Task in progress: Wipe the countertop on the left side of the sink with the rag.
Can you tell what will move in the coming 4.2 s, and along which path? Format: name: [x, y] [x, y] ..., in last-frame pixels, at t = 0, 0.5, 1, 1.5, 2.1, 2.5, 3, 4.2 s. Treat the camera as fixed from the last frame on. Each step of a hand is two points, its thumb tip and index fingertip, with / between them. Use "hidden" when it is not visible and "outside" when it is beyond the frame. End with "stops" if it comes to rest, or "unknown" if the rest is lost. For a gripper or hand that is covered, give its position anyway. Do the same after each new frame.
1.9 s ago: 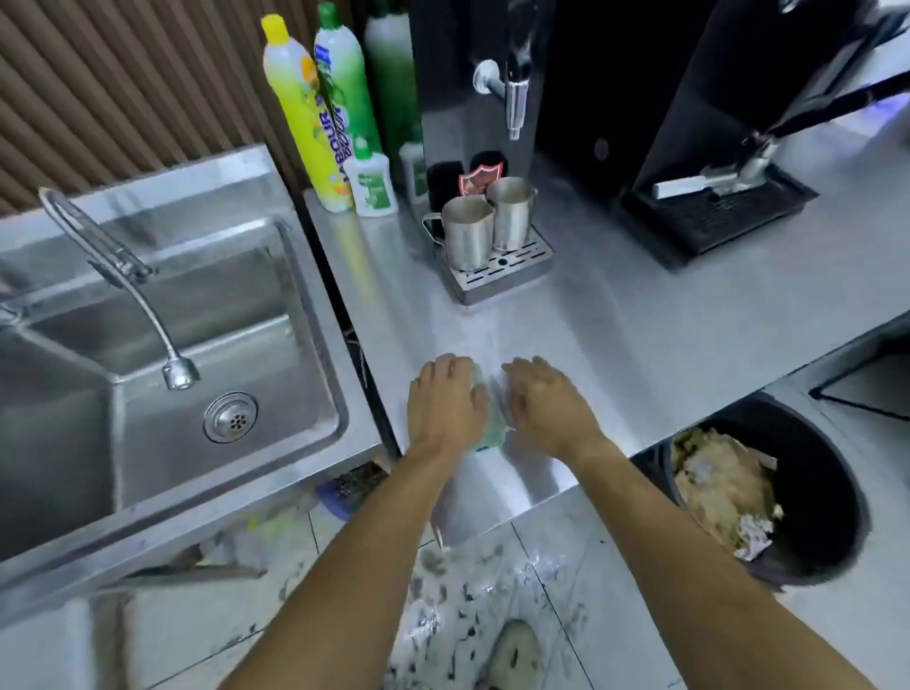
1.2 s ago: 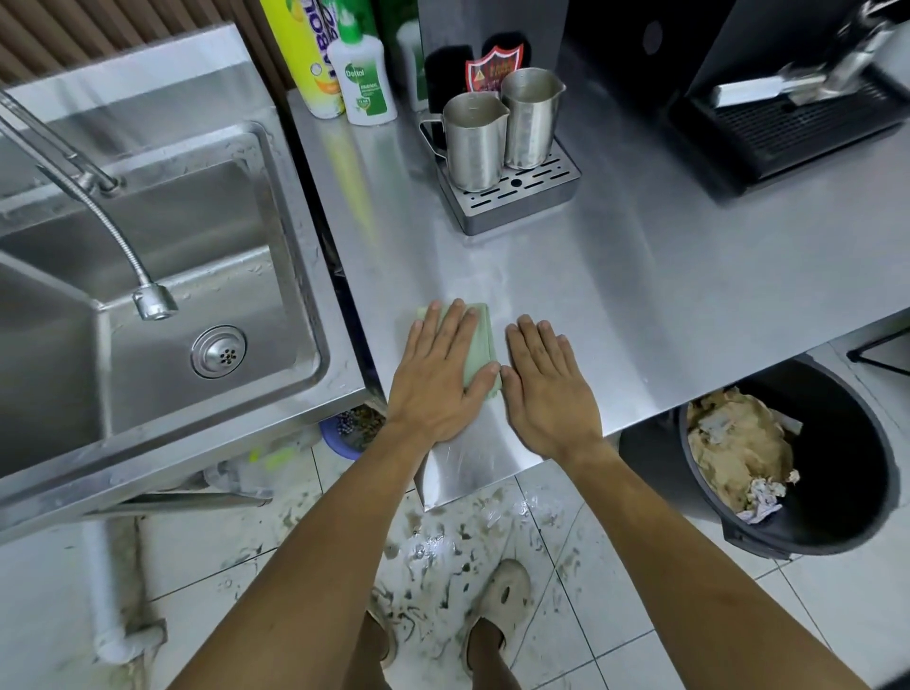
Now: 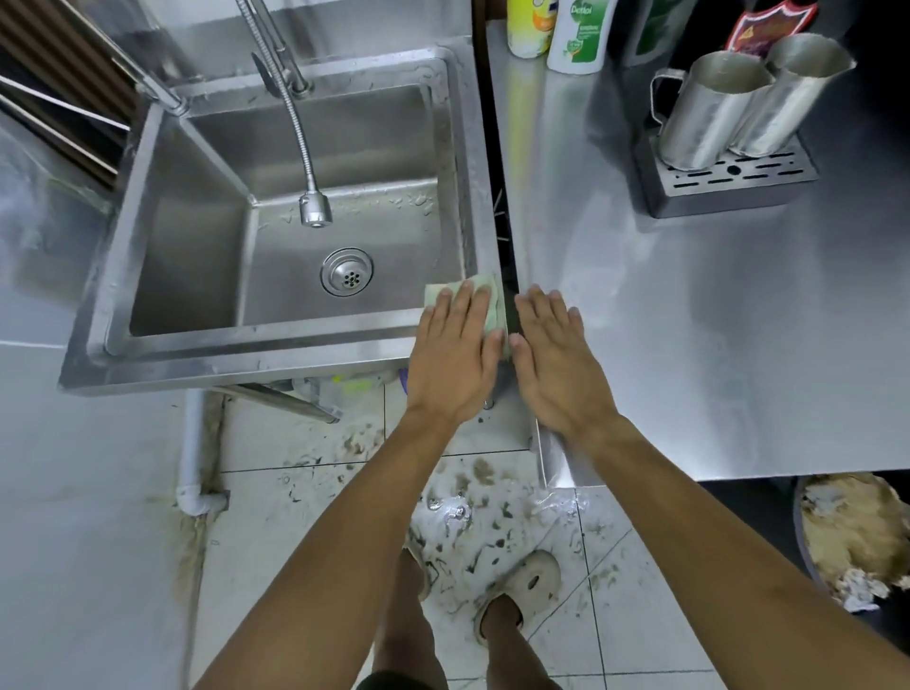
light green rag: [466, 313] [425, 310] [458, 316] [475, 320] [339, 325] [259, 331] [231, 332] [201, 345]
left hand: [491, 331]/[480, 292] [451, 319]/[439, 285] [480, 335]/[480, 298] [495, 341]/[498, 303] [365, 336]/[363, 305] [291, 344]/[289, 313] [258, 337]/[265, 315] [233, 345]/[213, 324]
right hand: [520, 335]/[525, 294] [492, 341]/[505, 299] [510, 333]/[525, 290] [532, 337]/[541, 294] [394, 339]/[400, 300] [334, 343]/[346, 311] [292, 351]/[300, 318] [286, 368]/[271, 329]

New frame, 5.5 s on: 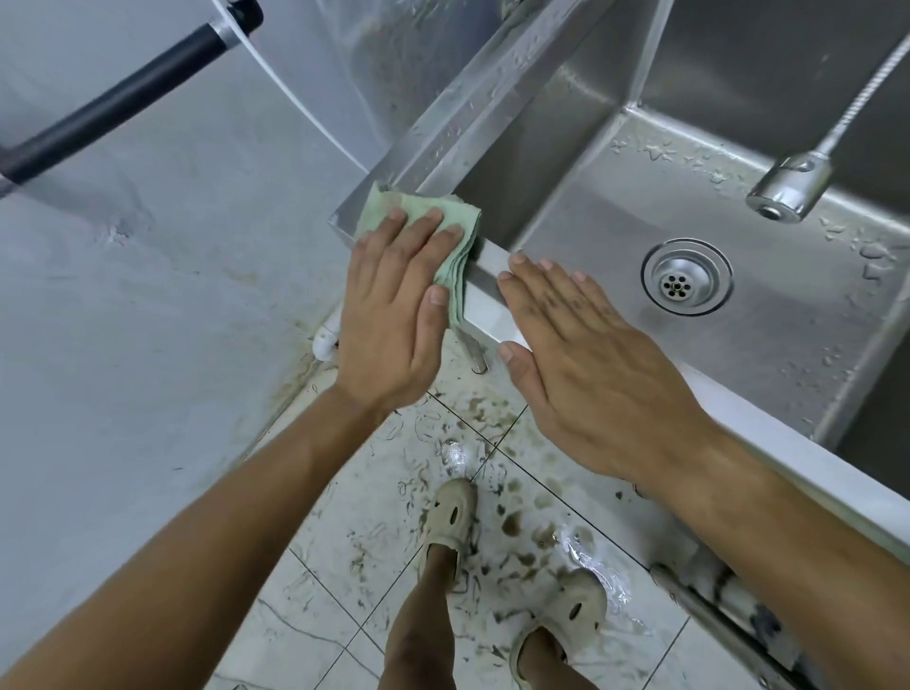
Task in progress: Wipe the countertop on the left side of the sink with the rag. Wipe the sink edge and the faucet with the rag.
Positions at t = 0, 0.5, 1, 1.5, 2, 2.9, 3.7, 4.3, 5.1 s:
light green rag: [418, 249] [424, 236] [434, 223] [439, 151] [417, 172] [453, 110] [466, 77] [526, 3] outside
left hand: [437, 275]/[448, 231] [426, 256]/[447, 218] [464, 242]/[473, 190] [447, 170]/[464, 115] [428, 196]/[443, 134] [449, 177]/[462, 107] [433, 193]/[436, 119] [487, 111]/[488, 51] [553, 33]/outside
right hand: [514, 342]/[519, 272] [511, 341]/[514, 271] [509, 342]/[515, 278] [488, 315]/[493, 254] [441, 267]/[477, 219] [482, 75]/[464, 36] [460, 110]/[431, 82] [515, 28]/outside outside

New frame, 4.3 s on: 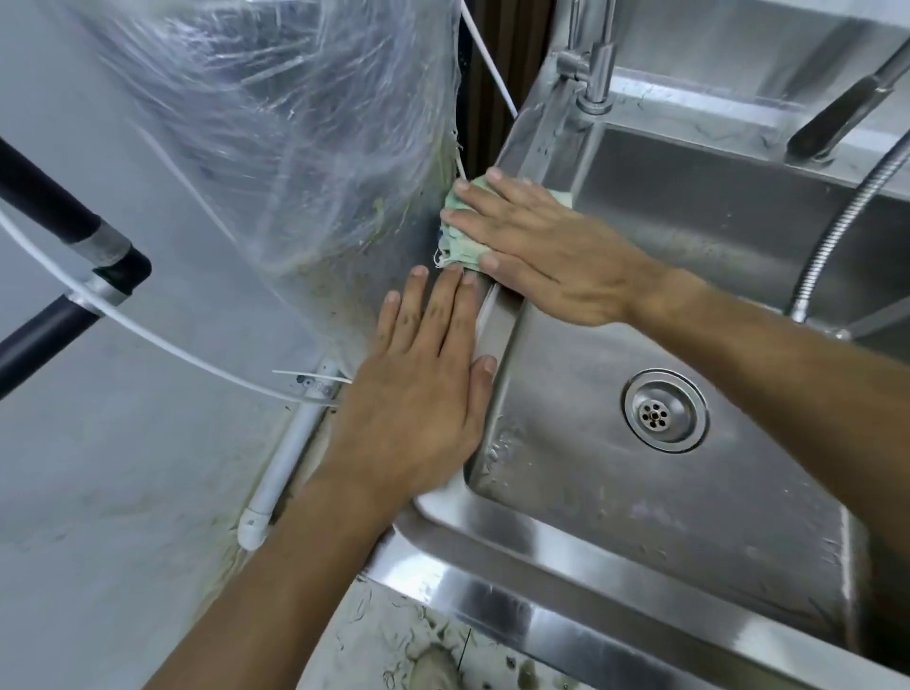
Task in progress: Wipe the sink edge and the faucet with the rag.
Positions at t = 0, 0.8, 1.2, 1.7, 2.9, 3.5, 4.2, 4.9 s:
light green rag: [491, 225] [534, 110] [532, 112] [542, 107] [532, 98] [560, 109] outside outside
left hand: [484, 352]/[461, 278] [536, 261]/[514, 208] [544, 226]/[527, 171] [541, 234]/[523, 179] [548, 236]/[532, 184] [560, 184]/[533, 127] [587, 117]/[572, 77] [586, 118]/[570, 71]
right hand: [486, 251]/[449, 205] [534, 119]/[524, 83] [537, 122]/[514, 90] [545, 131]/[531, 91] [537, 108]/[521, 74] [565, 127]/[550, 102] [682, 28]/outside [634, 22]/outside

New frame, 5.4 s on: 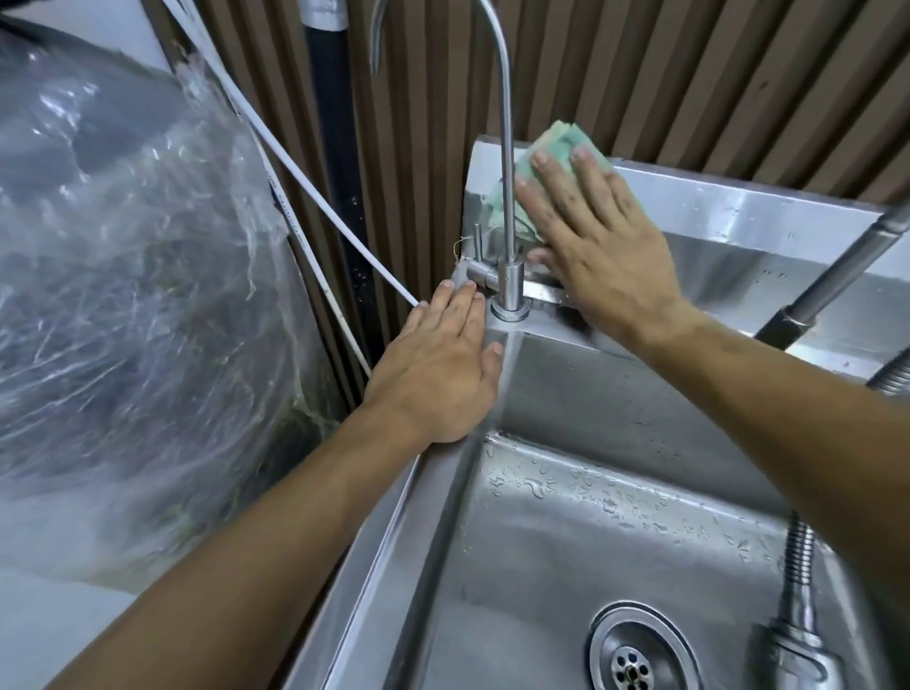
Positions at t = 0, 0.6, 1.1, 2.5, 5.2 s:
light green rag: [547, 185] [504, 171] [587, 175] [693, 201] [557, 268]
left hand: [496, 336]/[479, 283] [496, 337]/[480, 286] [496, 336]/[485, 286] [503, 342]/[490, 291] [517, 371]/[499, 303]
right hand: [530, 246]/[528, 172] [482, 213]/[468, 149] [557, 206]/[571, 148] [655, 217]/[710, 157] [575, 316]/[520, 277]

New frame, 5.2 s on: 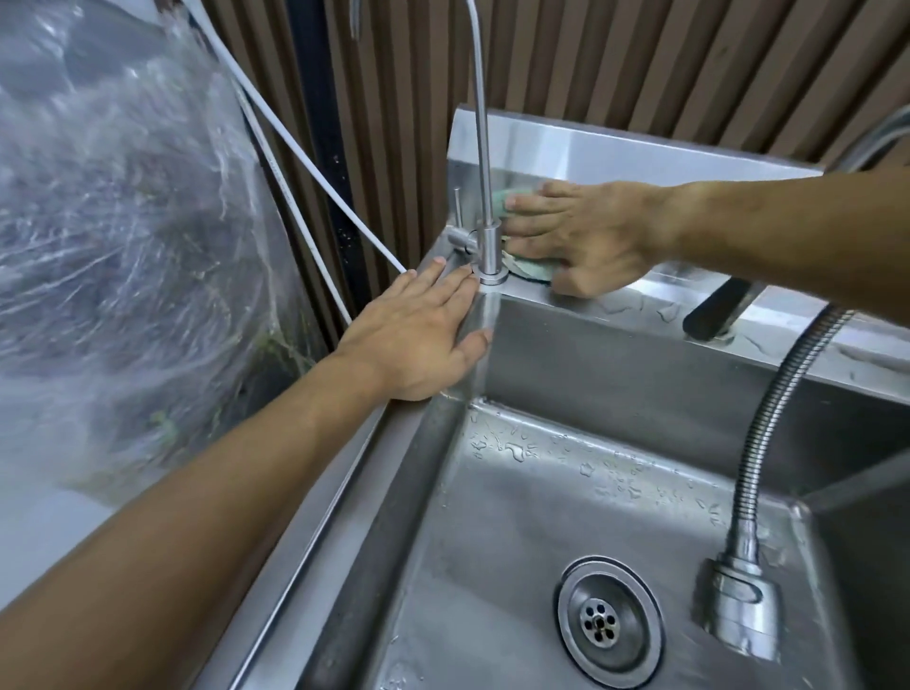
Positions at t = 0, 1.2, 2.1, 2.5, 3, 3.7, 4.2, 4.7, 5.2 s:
light green rag: [533, 232] [536, 267] [533, 275] [430, 273] [441, 274] [480, 279] [542, 255] [586, 278] [587, 277]
left hand: [490, 324]/[476, 264] [477, 331]/[460, 261] [466, 359]/[428, 277] [452, 388]/[405, 292] [448, 391]/[410, 287] [449, 391]/[415, 287] [493, 333]/[465, 259] [482, 331]/[465, 260] [485, 331]/[475, 266]
right hand: [550, 277]/[499, 241] [521, 308]/[513, 250] [554, 279]/[531, 252] [430, 301]/[419, 253] [426, 285]/[427, 246] [488, 287]/[475, 263] [526, 275]/[537, 244] [543, 274]/[596, 248] [553, 287]/[589, 259]

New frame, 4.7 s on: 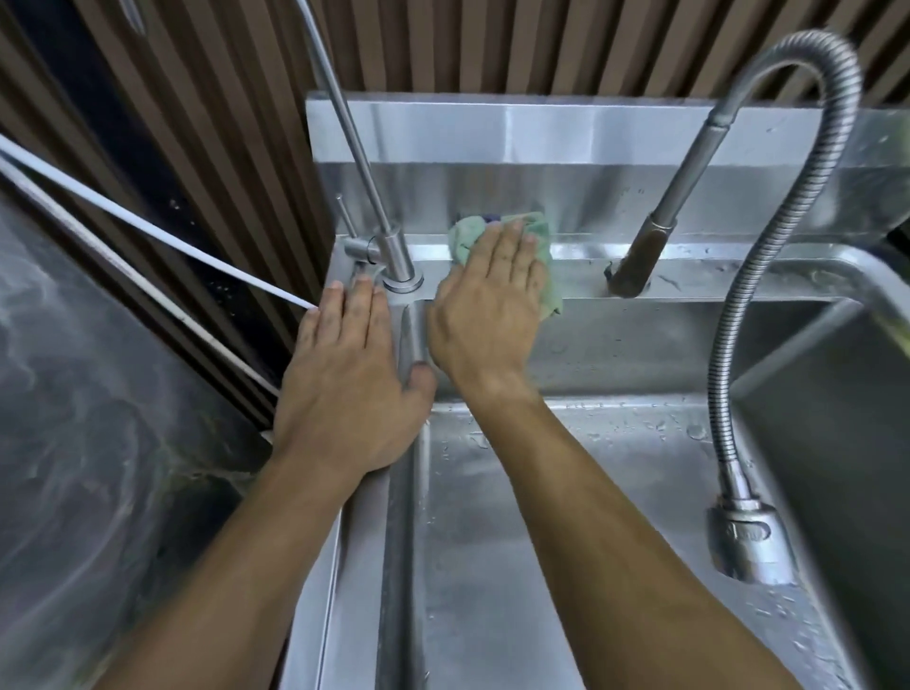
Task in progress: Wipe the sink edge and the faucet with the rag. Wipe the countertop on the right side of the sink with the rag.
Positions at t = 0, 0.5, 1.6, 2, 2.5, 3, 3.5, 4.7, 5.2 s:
light green rag: [505, 259] [505, 258] [503, 264] [491, 214] [537, 257] [630, 112] [597, 134] [567, 244] [554, 260]
left hand: [421, 354]/[374, 276] [425, 354]/[388, 280] [425, 362]/[388, 287] [425, 363]/[386, 292] [424, 354]/[402, 285] [493, 143]/[494, 62] [489, 167]/[493, 75] [507, 174]/[523, 91] [511, 195]/[513, 109]
right hand: [461, 267]/[505, 225] [475, 279]/[501, 237] [467, 275]/[488, 233] [523, 181]/[505, 212] [492, 279]/[526, 230] [596, 154]/[625, 100] [559, 155]/[618, 108] [541, 267]/[568, 215] [541, 280]/[544, 260]

